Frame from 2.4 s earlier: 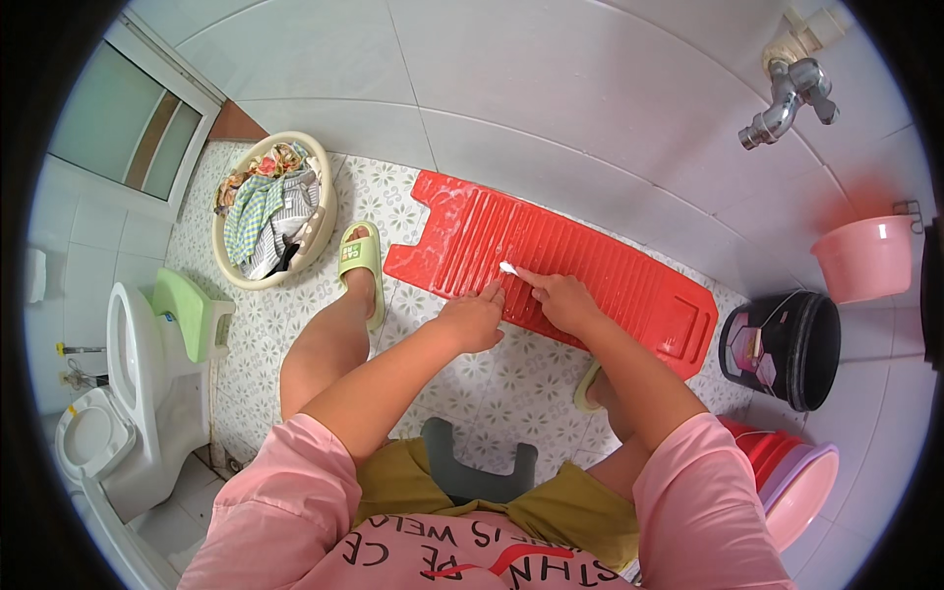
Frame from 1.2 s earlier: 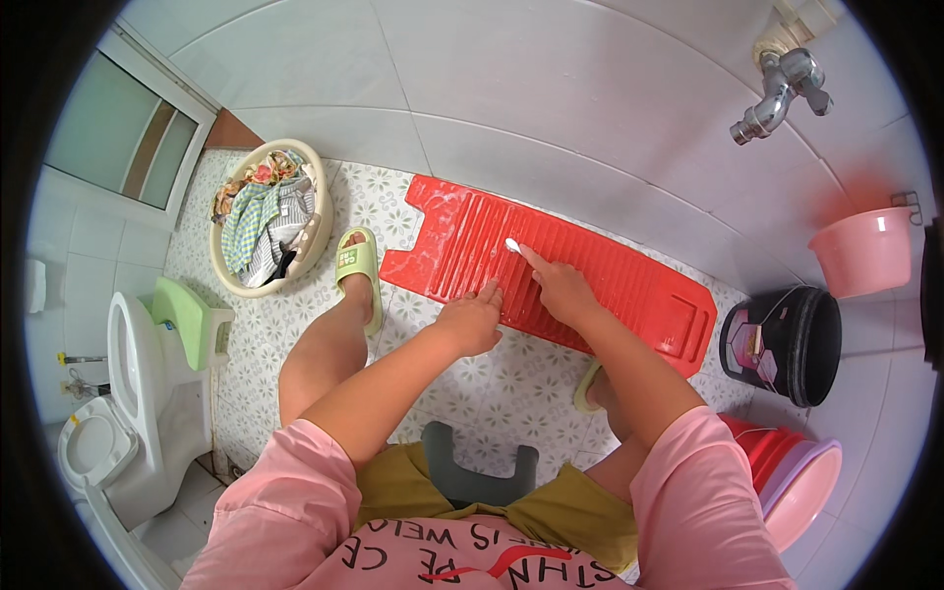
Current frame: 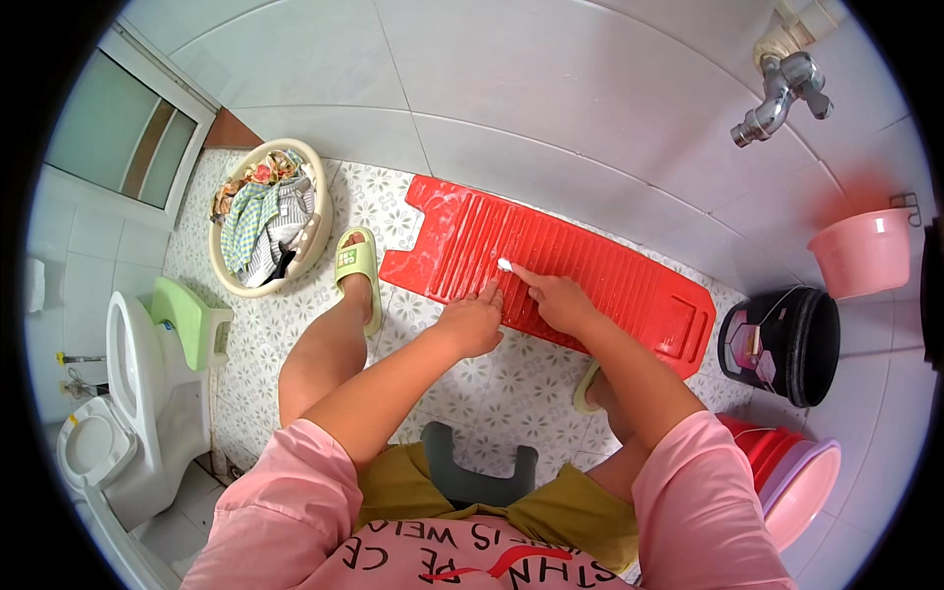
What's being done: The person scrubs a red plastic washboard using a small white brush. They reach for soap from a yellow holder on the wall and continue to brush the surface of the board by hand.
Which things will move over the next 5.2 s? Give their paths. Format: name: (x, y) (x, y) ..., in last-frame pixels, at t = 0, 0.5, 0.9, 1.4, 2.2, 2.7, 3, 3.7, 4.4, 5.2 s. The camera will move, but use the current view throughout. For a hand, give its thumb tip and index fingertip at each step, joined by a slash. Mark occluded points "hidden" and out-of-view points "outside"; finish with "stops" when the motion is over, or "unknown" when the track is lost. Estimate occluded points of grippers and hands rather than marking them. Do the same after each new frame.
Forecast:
small white toothbrush: (507, 267) (509, 269) (506, 269) (508, 273) (512, 260) (511, 263) (504, 278) (506, 272) (496, 289) (498, 289)
right hand: (538, 294)/(517, 264) (535, 296)/(515, 264) (533, 296)/(516, 266) (534, 301)/(515, 270) (544, 301)/(517, 261) (535, 299)/(517, 264) (531, 310)/(509, 275) (530, 303)/(514, 270) (526, 321)/(502, 285) (523, 319)/(506, 288)

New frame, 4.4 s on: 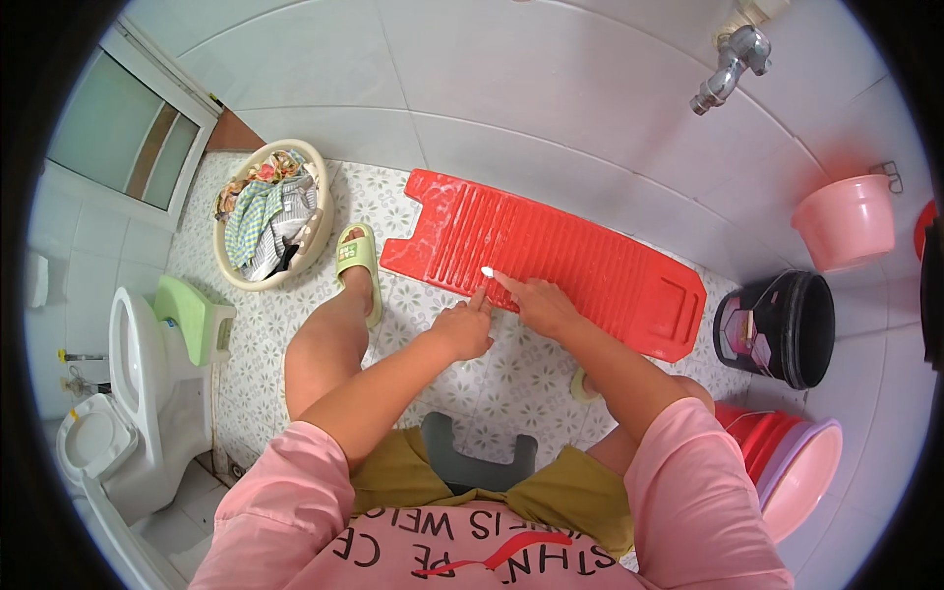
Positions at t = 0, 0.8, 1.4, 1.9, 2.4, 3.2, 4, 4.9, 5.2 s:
small white toothbrush: (491, 274) (493, 275) (492, 282) (496, 273) (497, 273) (488, 293) (489, 300) (490, 290) (499, 270)
left hand: (488, 344)/(481, 302) (486, 350)/(485, 313) (485, 351)/(487, 317) (484, 351)/(484, 322) (483, 356)/(483, 324) (482, 357)/(476, 329) stops
right hand: (520, 304)/(496, 270) (517, 303)/(500, 273) (516, 307)/(500, 277) (514, 302)/(500, 271) (514, 302)/(501, 272) (513, 325)/(493, 290) (523, 330)/(496, 299) (513, 319)/(497, 286) (516, 303)/(504, 269)

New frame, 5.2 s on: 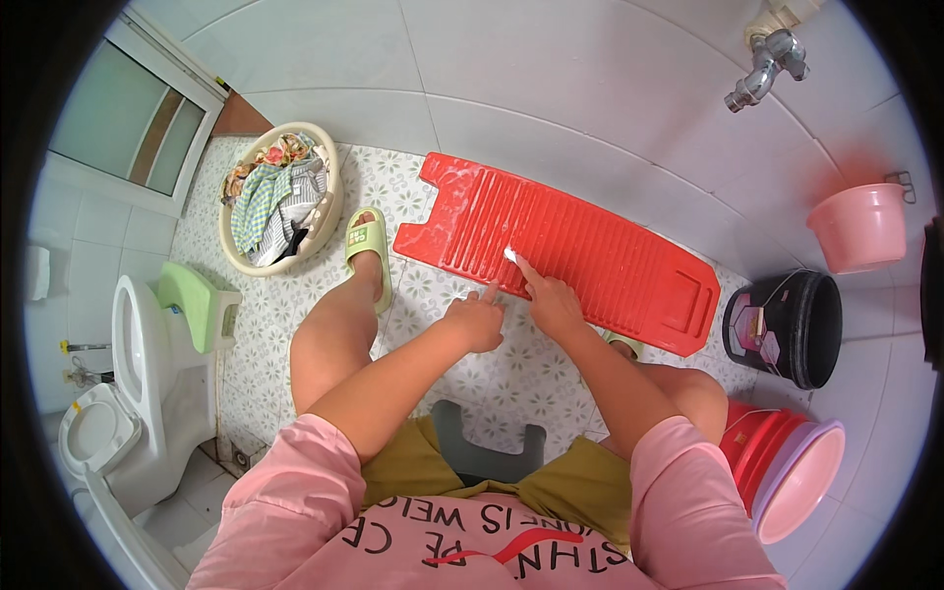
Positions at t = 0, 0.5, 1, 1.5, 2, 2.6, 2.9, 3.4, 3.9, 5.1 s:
small white toothbrush: (513, 258) (515, 249) (503, 286) (506, 288) (511, 289) (509, 284) (512, 282) (509, 276) (517, 270) (516, 270)
right hand: (531, 292)/(519, 258) (533, 284)/(517, 247) (526, 315)/(510, 284) (532, 318)/(513, 290) (537, 318)/(518, 290) (537, 310)/(518, 281) (536, 309)/(520, 278) (539, 308)/(517, 275) (552, 300)/(522, 267) (542, 299)/(522, 273)

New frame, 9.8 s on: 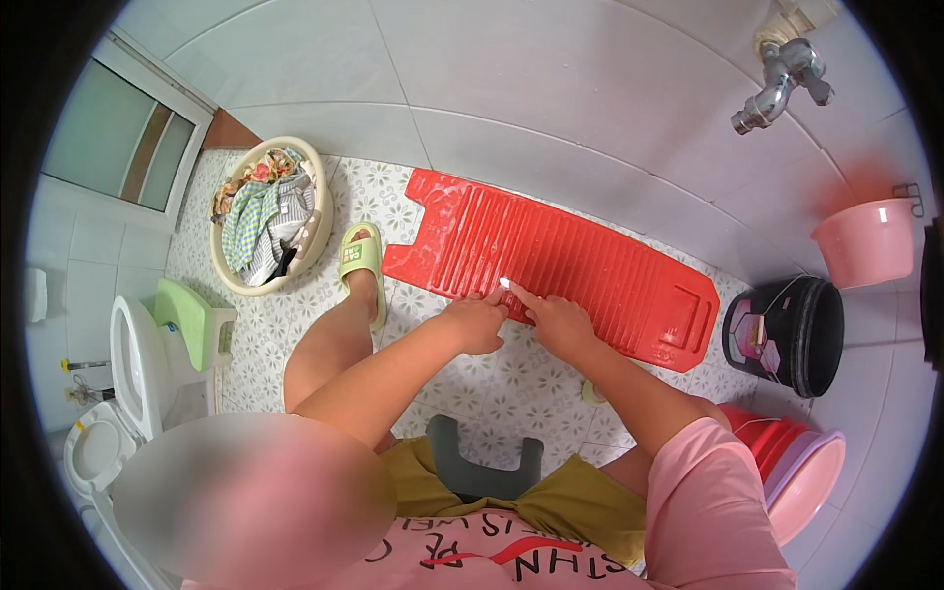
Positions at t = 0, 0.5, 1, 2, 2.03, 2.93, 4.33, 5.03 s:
small white toothbrush: (507, 285) (508, 288) (511, 279) (513, 276) (514, 273) (507, 294) stops
left hand: (494, 345)/(496, 317) (492, 351)/(492, 323) (497, 347)/(496, 320) (498, 347)/(498, 318) (499, 346)/(498, 318) (473, 334)/(473, 330) stops

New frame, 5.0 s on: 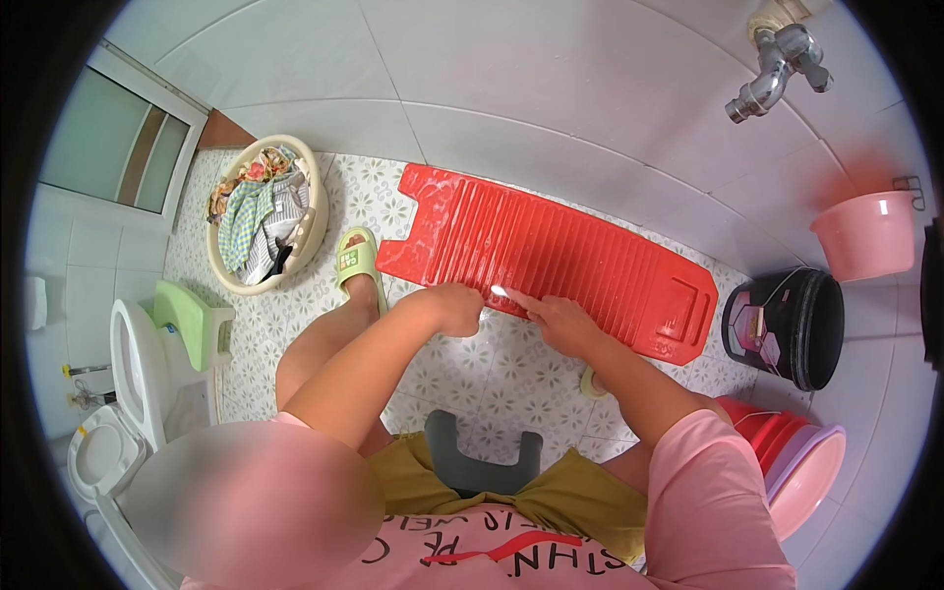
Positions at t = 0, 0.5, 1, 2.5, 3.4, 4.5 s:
small white toothbrush: (501, 292) (504, 289) (506, 281) (510, 263) stops
left hand: (466, 325)/(463, 323) (470, 325)/(464, 322) (468, 325)/(463, 323) (479, 330)/(490, 302) stops
right hand: (539, 315)/(511, 285) (537, 317)/(509, 285) (542, 312)/(513, 280) (538, 291)/(518, 257) stops

